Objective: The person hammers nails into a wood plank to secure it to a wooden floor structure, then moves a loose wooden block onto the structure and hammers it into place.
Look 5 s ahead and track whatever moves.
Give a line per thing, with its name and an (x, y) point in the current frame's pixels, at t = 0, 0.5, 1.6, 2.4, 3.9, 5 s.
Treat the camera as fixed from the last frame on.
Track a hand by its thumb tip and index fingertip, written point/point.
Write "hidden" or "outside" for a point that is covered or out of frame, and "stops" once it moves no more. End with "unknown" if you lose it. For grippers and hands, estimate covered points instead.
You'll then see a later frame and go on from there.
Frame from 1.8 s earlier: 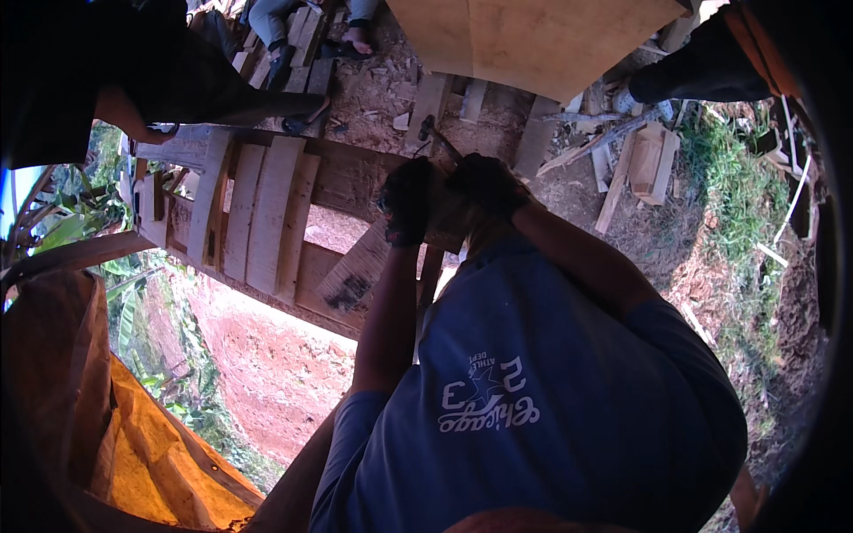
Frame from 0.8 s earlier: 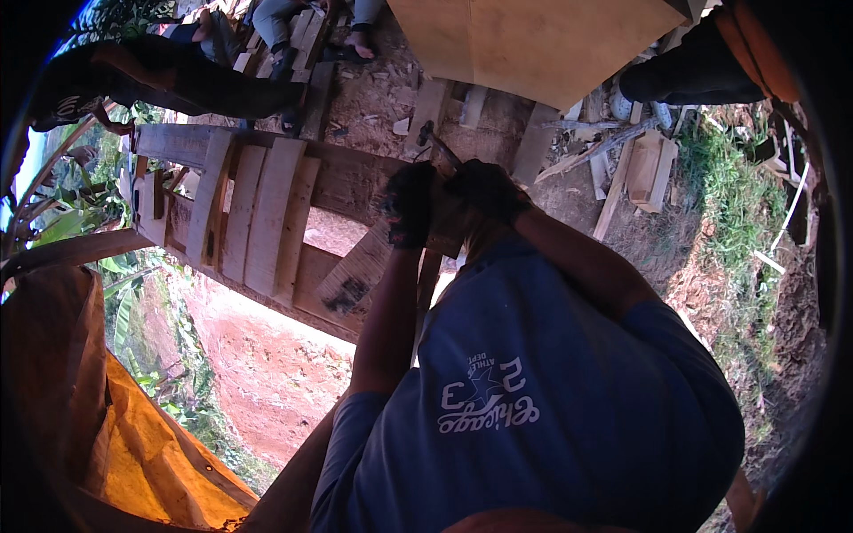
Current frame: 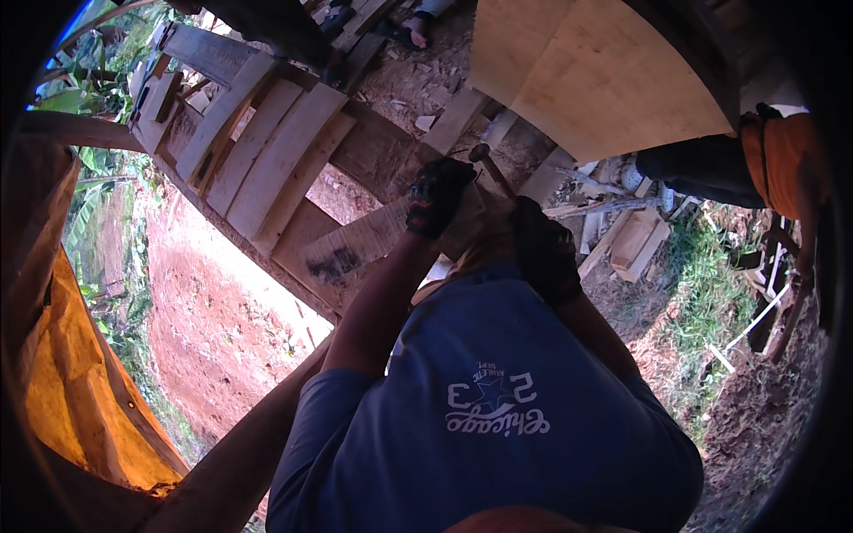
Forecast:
ball-peen hammer with wooden handle: (497, 176) (508, 174) (528, 170) (512, 176) (424, 117) (396, 111)
short wooden plank with black stain: (388, 232) (388, 232) (389, 224) (388, 221) (351, 217) (352, 210)
left hand: (472, 177)/(468, 174) (473, 175)/(472, 172) (478, 193)/(473, 169) (445, 236)/(427, 182) (376, 132)/(373, 127) (377, 125)/(375, 120)
right hand: (520, 222)/(519, 202) (519, 223)/(522, 202) (531, 218)/(532, 202) (527, 225)/(521, 209) (452, 138)/(445, 129) (425, 134)/(410, 111)

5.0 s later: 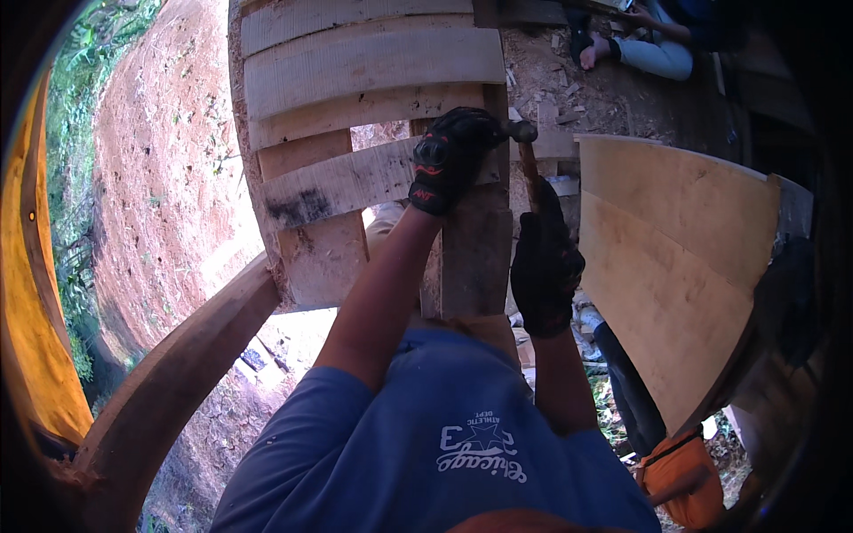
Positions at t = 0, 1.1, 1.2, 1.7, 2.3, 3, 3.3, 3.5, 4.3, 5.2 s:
ball-peen hammer with wooden handle: (530, 165) (518, 166) (512, 165) (571, 179) (528, 171) (525, 186) (524, 204) (472, 266) (413, 277) (496, 246)
left hand: (495, 135)/(498, 129) (493, 135)/(497, 126) (493, 134)/(497, 125) (493, 135)/(498, 128) (494, 136)/(496, 127) (496, 136)/(496, 131) (495, 135)/(498, 130) (496, 137)/(497, 130) (334, 213)/(316, 193) (483, 142)/(486, 114)
right hand: (526, 218)/(542, 185) (523, 213)/(532, 184) (516, 209)/(524, 182) (548, 218)/(566, 193) (528, 217)/(536, 191) (525, 228)/(530, 205) (515, 244)/(524, 225) (485, 287)/(492, 271) (444, 276)/(451, 274) (504, 279)/(510, 258)

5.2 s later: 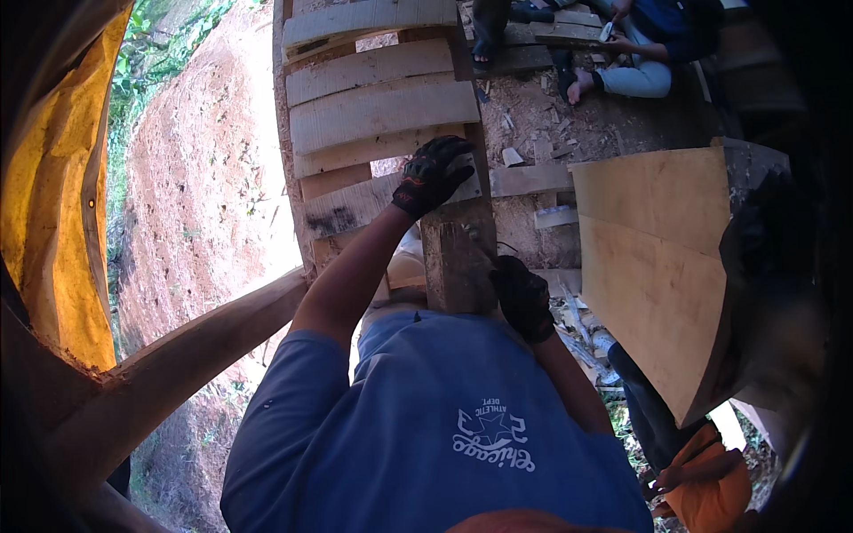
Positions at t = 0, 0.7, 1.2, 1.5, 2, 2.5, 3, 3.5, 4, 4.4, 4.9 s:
ball-peen hammer with wooden handle: (484, 249) (501, 184) (531, 203) (538, 221) (544, 216) (542, 224) (533, 220) (525, 220) stops
short wooden plank with black stain: (391, 200) (391, 199) (390, 198) (390, 194) (376, 189) (384, 211) (370, 197) (375, 181) (385, 208) stops
left hand: (469, 170)/(469, 148) (478, 165)/(478, 161) (450, 207)/(435, 161) (395, 208)/(398, 172) (362, 212)/(381, 195) (369, 225)/(372, 210) (370, 233)/(365, 215) (359, 214)/(366, 170) (388, 218)/(394, 185) (396, 227)/(392, 183) (400, 217)/(398, 180)
right hand: (493, 276)/(496, 259) (503, 222)/(508, 201) (526, 240)/(531, 222) (539, 251)/(541, 233) (544, 251)/(545, 234) (542, 257)/(544, 241) (533, 254)/(535, 238) (526, 255)/(528, 238) (527, 256)/(529, 241) (525, 257)/(527, 241) (519, 256)/(524, 242)

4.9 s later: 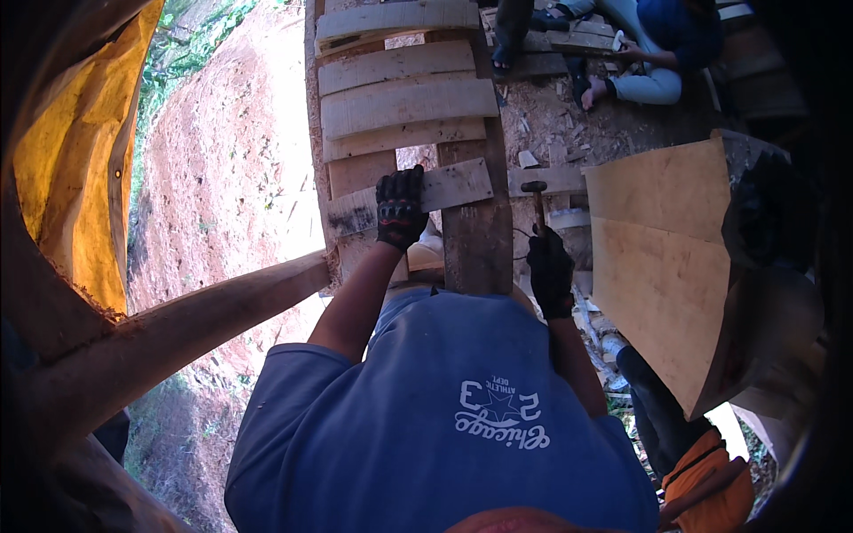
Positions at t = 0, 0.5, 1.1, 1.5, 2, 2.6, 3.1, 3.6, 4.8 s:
ball-peen hammer with wooden handle: (538, 209) (538, 208) (535, 208) (522, 183) (509, 190) (531, 195) (508, 190) (544, 193) (513, 188)
left hand: (421, 203)/(421, 167) (422, 203)/(421, 167) (432, 204)/(423, 166) (492, 175)/(495, 163) stops
right hand: (534, 241)/(538, 229) (532, 239)/(534, 229) (530, 239)/(532, 229) (525, 217)/(527, 202) (510, 217)/(515, 194) (522, 217)/(530, 197) (516, 218)/(521, 205) (524, 215)/(530, 202) (517, 218)/(522, 208)

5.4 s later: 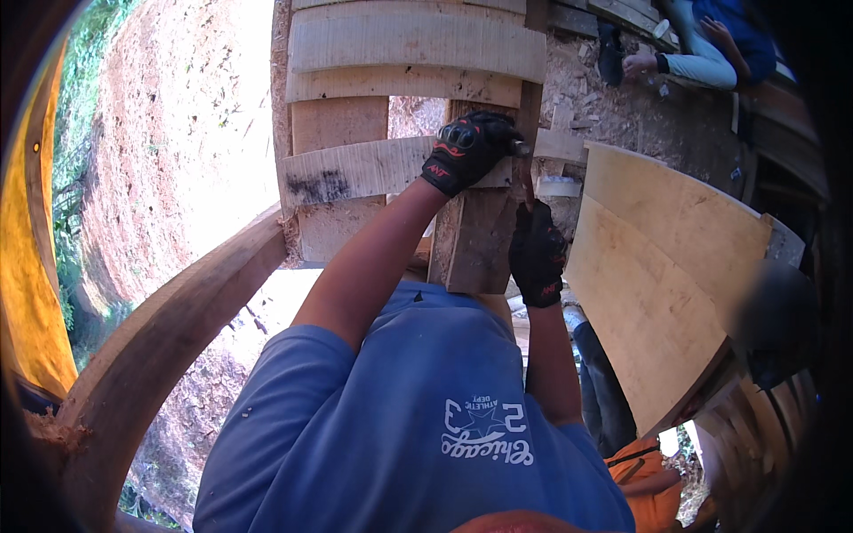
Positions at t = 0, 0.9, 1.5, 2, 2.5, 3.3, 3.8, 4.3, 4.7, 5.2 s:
ball-peen hammer with wooden handle: (525, 179) (565, 233) (550, 189) (537, 184) (573, 214) (516, 170) (574, 214) (519, 175) (742, 350) (681, 459)
left hand: (510, 143)/(518, 140) (513, 151)/(517, 146) (470, 142)/(474, 122) (465, 141)/(441, 138) (470, 136)/(439, 140) (468, 135)/(437, 140) (466, 134)/(436, 140) (465, 132)/(435, 139) (462, 131)/(431, 140) (466, 125)/(438, 126)
right hand: (529, 215)/(539, 208) (536, 231)/(551, 225) (542, 222)/(543, 213) (537, 222)/(542, 211) (551, 225)/(557, 216) (517, 210)/(526, 199) (550, 223)/(557, 219) (529, 209)/(534, 198) (660, 350)/(639, 343) (600, 452)/(581, 431)

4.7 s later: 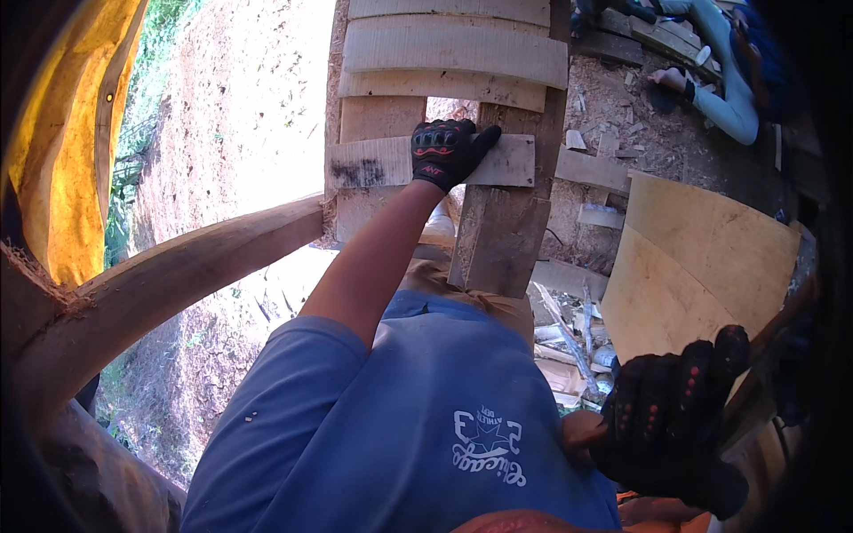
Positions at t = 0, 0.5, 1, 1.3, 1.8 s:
ball-peen hammer with wooden handle: (762, 340) (680, 463) outside (560, 337) (568, 287)
short wooden plank with black stain: (432, 160) (431, 151) (434, 143) (447, 133) (453, 117)
left hand: (495, 134)/(469, 142) (498, 127)/(475, 129) (487, 129)/(472, 123) (505, 113)/(487, 110) (476, 96)/(476, 75)
right hand: (665, 338)/(640, 326) (579, 442)/(558, 410) (435, 499)/(433, 465) (494, 352)/(510, 345) (530, 305)/(539, 304)

